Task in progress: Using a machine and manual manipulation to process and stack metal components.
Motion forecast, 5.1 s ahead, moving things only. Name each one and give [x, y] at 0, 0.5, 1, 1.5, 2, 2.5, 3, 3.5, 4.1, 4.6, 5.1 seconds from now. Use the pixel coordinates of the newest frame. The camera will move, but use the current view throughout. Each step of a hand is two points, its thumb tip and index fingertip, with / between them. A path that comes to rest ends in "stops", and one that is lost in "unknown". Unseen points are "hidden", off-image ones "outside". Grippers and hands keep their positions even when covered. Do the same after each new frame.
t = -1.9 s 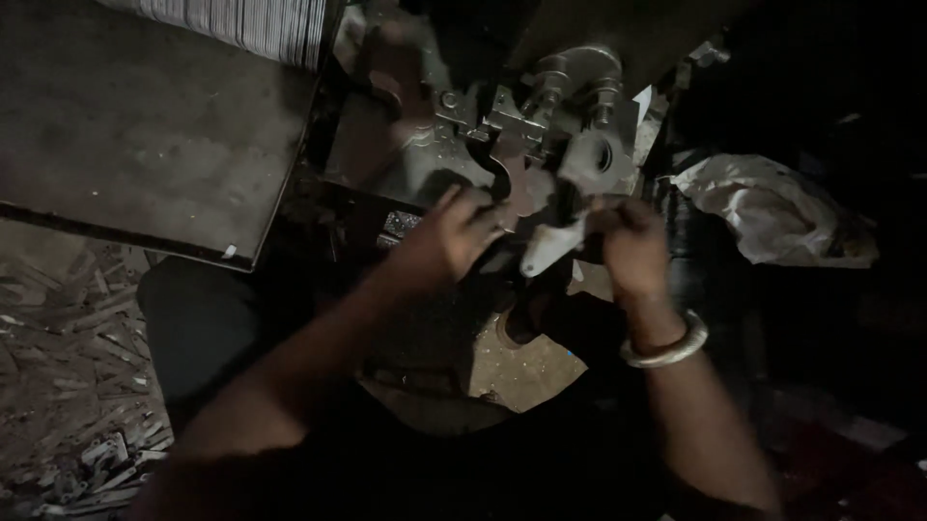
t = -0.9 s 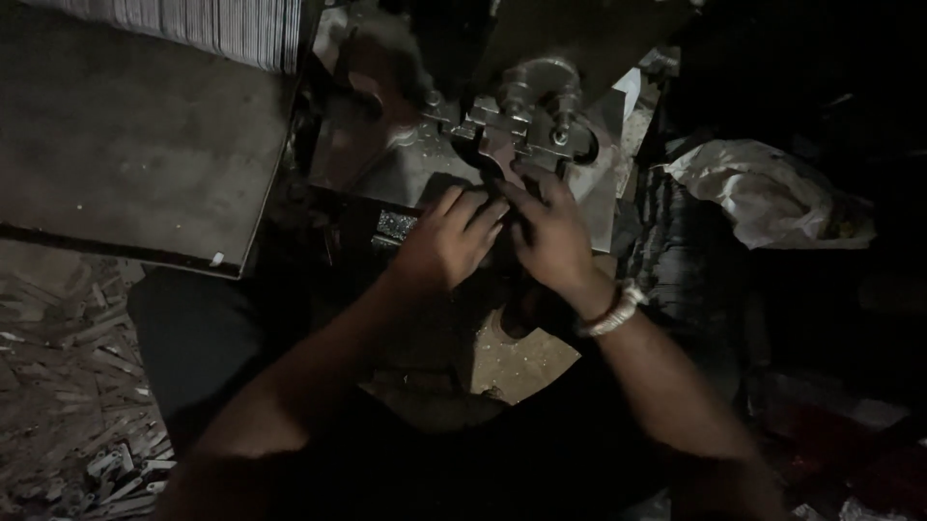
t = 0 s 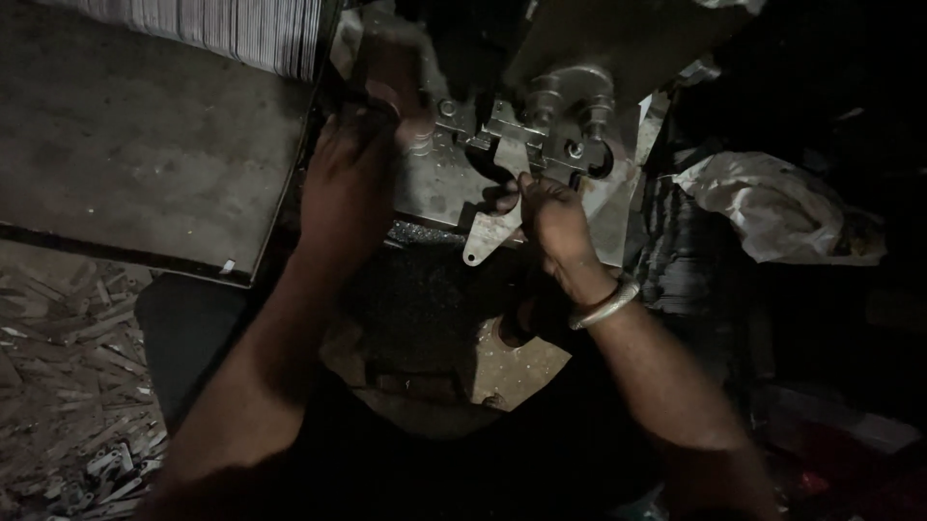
flat notched metal plate: [513, 203] [516, 213] [621, 171] [620, 164] [618, 155] [618, 155] [618, 155] hidden hidden hidden hidden
flat notched metal plate: [406, 104] [508, 192] [519, 176] [523, 171] [495, 213] [510, 186] [514, 189] [612, 207] [624, 175] [631, 180] [640, 186]
flat notched metal plate: hidden hidden hidden hidden [399, 85] [395, 87] [487, 153] [540, 200] [521, 185] [525, 184] [515, 173]
left hand: [388, 151]/[394, 119] [463, 256]/[489, 220] [509, 240]/[517, 198] [512, 238]/[518, 199] [477, 219]/[470, 172] [384, 147]/[383, 117] [449, 209]/[454, 186] [531, 261]/[540, 226] [509, 254]/[514, 219] [512, 248]/[519, 213] [486, 237]/[501, 213]
right hand: [526, 170]/[510, 199] [531, 181]/[515, 187] [629, 155]/[629, 155] [610, 170]/[609, 154] [522, 235]/[520, 228] [522, 162]/[505, 183] [532, 165]/[524, 179] [633, 188]/[626, 190] [645, 156]/[638, 157] [621, 167]/[630, 155] [529, 235]/[519, 191]

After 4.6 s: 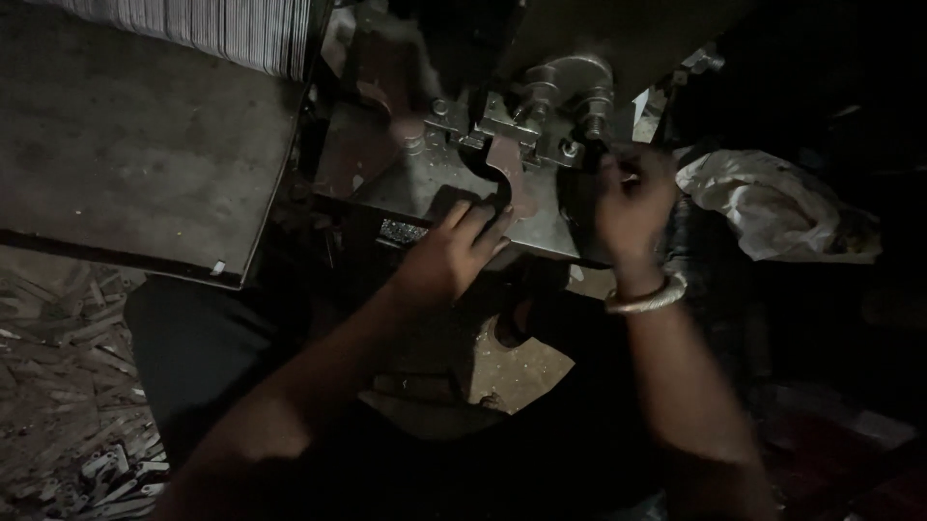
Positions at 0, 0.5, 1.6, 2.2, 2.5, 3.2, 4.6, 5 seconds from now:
flat notched metal plate: [514, 182] [506, 172] [511, 226] [567, 229] [630, 175] [629, 172] [629, 172] hidden
flat notched metal plate: hidden hidden [381, 133] [520, 197] [535, 193] [538, 183] [502, 229] [630, 201]
flat notched metal plate: hidden hidden hidden hidden hidden [428, 116] [500, 198] [530, 189]
left hand: [504, 247]/[509, 212] [478, 238]/[492, 213] [371, 199]/[365, 185] [491, 257]/[506, 224] [520, 250]/[527, 219] [519, 248]/[528, 215] [469, 263]/[491, 220] [517, 253]/[521, 212]
right hand: [610, 162]/[618, 150] [521, 234]/[508, 190] [523, 207]/[509, 204] [593, 232]/[582, 215] [643, 160]/[636, 164] [538, 239]/[529, 198] [518, 189]/[505, 196] [645, 182]/[656, 181]

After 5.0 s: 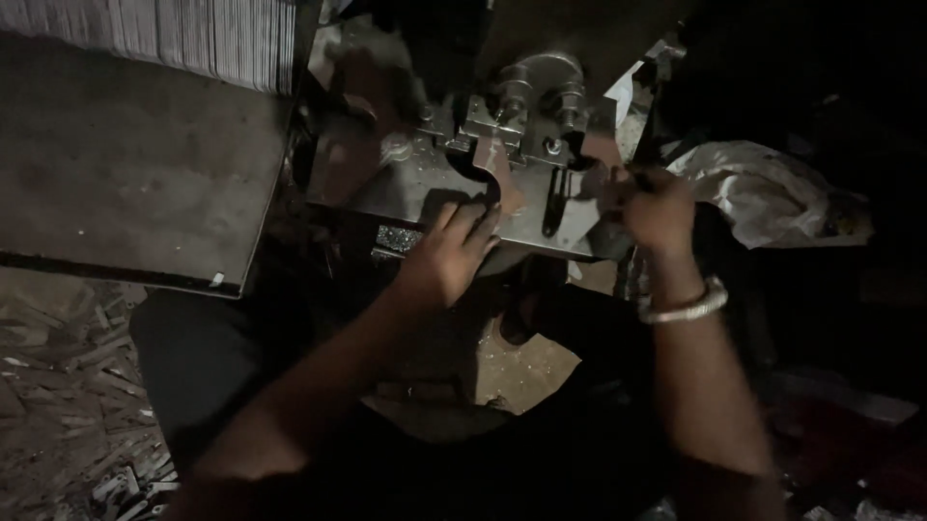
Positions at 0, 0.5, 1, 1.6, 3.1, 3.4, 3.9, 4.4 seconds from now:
flat notched metal plate: [605, 191] [603, 179] [600, 165] [600, 165] hidden hidden hidden hidden
flat notched metal plate: [503, 182] [499, 178] [500, 178] [494, 203] hidden [600, 158] stops
flat notched metal plate: hidden hidden [383, 106] [374, 115] [502, 176] [502, 170] [485, 221] [491, 202]
left hand: [493, 246]/[494, 206] [489, 249]/[493, 211] [499, 256]/[499, 221] [363, 177]/[364, 152] [490, 244]/[494, 209] [493, 237]/[496, 204] [378, 172]/[364, 121] [367, 178]/[365, 157]
right hand: [619, 172]/[631, 171] [609, 153]/[618, 144] [509, 231]/[500, 192] [500, 175]/[489, 195] [602, 156]/[605, 143] [513, 226]/[498, 184] [492, 199]/[480, 221] [504, 175]/[490, 190]

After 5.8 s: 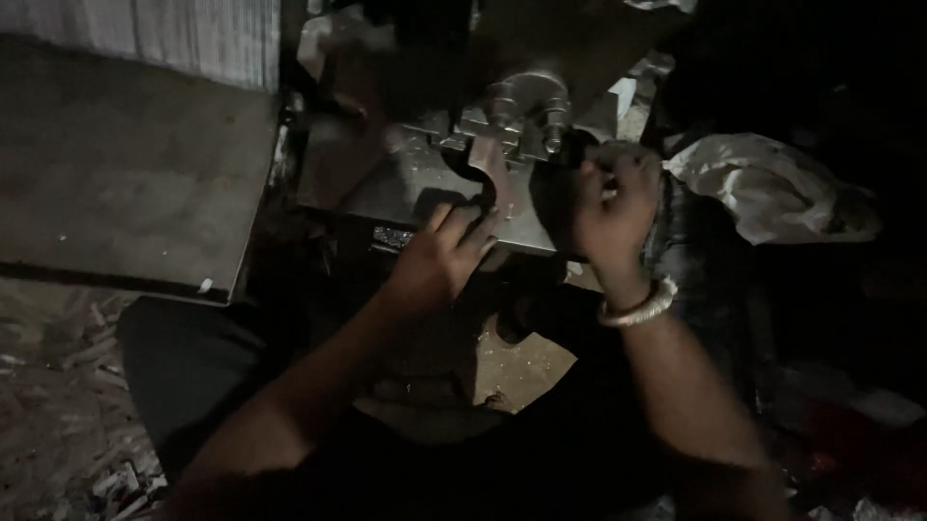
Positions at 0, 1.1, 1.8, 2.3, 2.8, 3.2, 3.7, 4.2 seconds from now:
flat notched metal plate: [497, 182] [491, 201] [531, 211] [616, 166] [616, 158] stops
flat notched metal plate: hidden [370, 116] [501, 178] [515, 178] [523, 175] [488, 216] [498, 200] [495, 194]
flat notched metal plate: hidden hidden hidden hidden hidden [405, 97] [379, 105] [462, 160]
left hand: [491, 248]/[493, 215] [359, 177]/[357, 158] [482, 246]/[492, 213] [504, 240]/[506, 207] [511, 237]/[516, 201] [472, 224]/[468, 177] [368, 172]/[369, 145] [435, 229]/[441, 209]
right hand: [593, 168]/[594, 158] [500, 174]/[488, 191] [560, 208]/[546, 198] [635, 145]/[635, 138] [564, 212]/[554, 172] [513, 242]/[512, 226] [510, 167]/[495, 182] [516, 168]/[500, 181]

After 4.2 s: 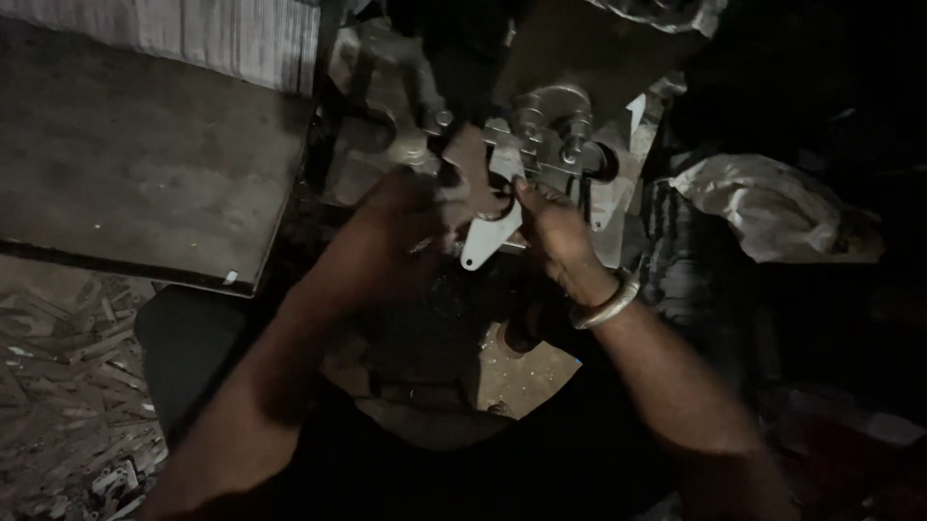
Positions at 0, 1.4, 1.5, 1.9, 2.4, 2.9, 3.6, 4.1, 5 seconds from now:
flat notched metal plate: [504, 208] [627, 171] [627, 171] [627, 171] [627, 171] [627, 171] hidden hidden hidden
flat notched metal plate: [474, 177] [527, 183] [525, 194] [514, 218] [513, 208] [555, 227] [625, 179] stops
flat notched metal plate: hidden [412, 112] [412, 112] [412, 112] [407, 120] [514, 194] [520, 195] [521, 184] [513, 207]
left hand: [444, 243]/[451, 224] [516, 255]/[519, 222] [524, 268]/[525, 220] [403, 183]/[397, 133] [397, 183]/[401, 153] [497, 258]/[506, 223] [506, 259]/[512, 219] [514, 261]/[521, 217] [398, 176]/[398, 156]
right hand: [525, 183]/[509, 196] [527, 234]/[519, 192] [527, 238]/[526, 211] [526, 193]/[509, 208] [524, 182]/[507, 199] [573, 223]/[572, 216] [642, 165]/[646, 150] [522, 238]/[513, 198] [524, 182]/[508, 193]

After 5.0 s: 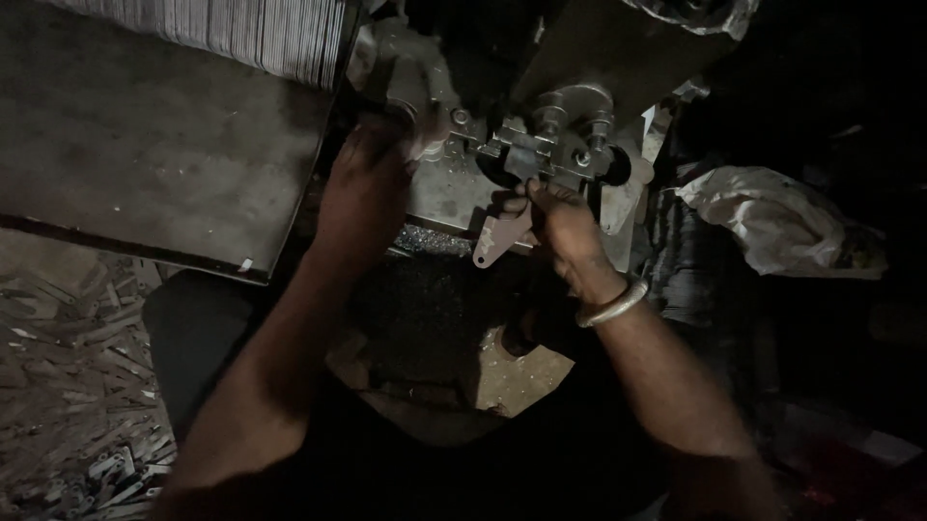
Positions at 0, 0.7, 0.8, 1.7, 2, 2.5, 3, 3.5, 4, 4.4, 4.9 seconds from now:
flat notched metal plate: [521, 205] [636, 209] [637, 190] [635, 168] [635, 168] [635, 168] [635, 168] hidden hidden hidden hidden
flat notched metal plate: [420, 116] [528, 189] [529, 183] [531, 175] [517, 224] [517, 203] [512, 227] [634, 180] stops
flat notched metal plate: hidden [419, 109] [419, 109] [419, 109] [419, 109] [411, 110] [508, 188] [527, 184] [523, 184] [512, 217] [515, 199]
left hand: [406, 170]/[407, 150] [509, 252]/[519, 215] [513, 253]/[521, 214] [519, 251]/[525, 227] [411, 170]/[405, 123] [394, 167]/[394, 134] [474, 251]/[495, 214] [511, 249]/[519, 210] [510, 247]/[517, 210] [511, 258]/[519, 203] [386, 165]/[387, 157]
right hand: [533, 180]/[516, 191] [656, 181]/[647, 184] [655, 165]/[646, 172] [532, 231]/[524, 184] [528, 207]/[519, 227] [534, 174]/[516, 193] [532, 192]/[526, 209] [650, 162]/[649, 159] [601, 200]/[600, 174] [519, 242]/[517, 212] [524, 167]/[513, 183]

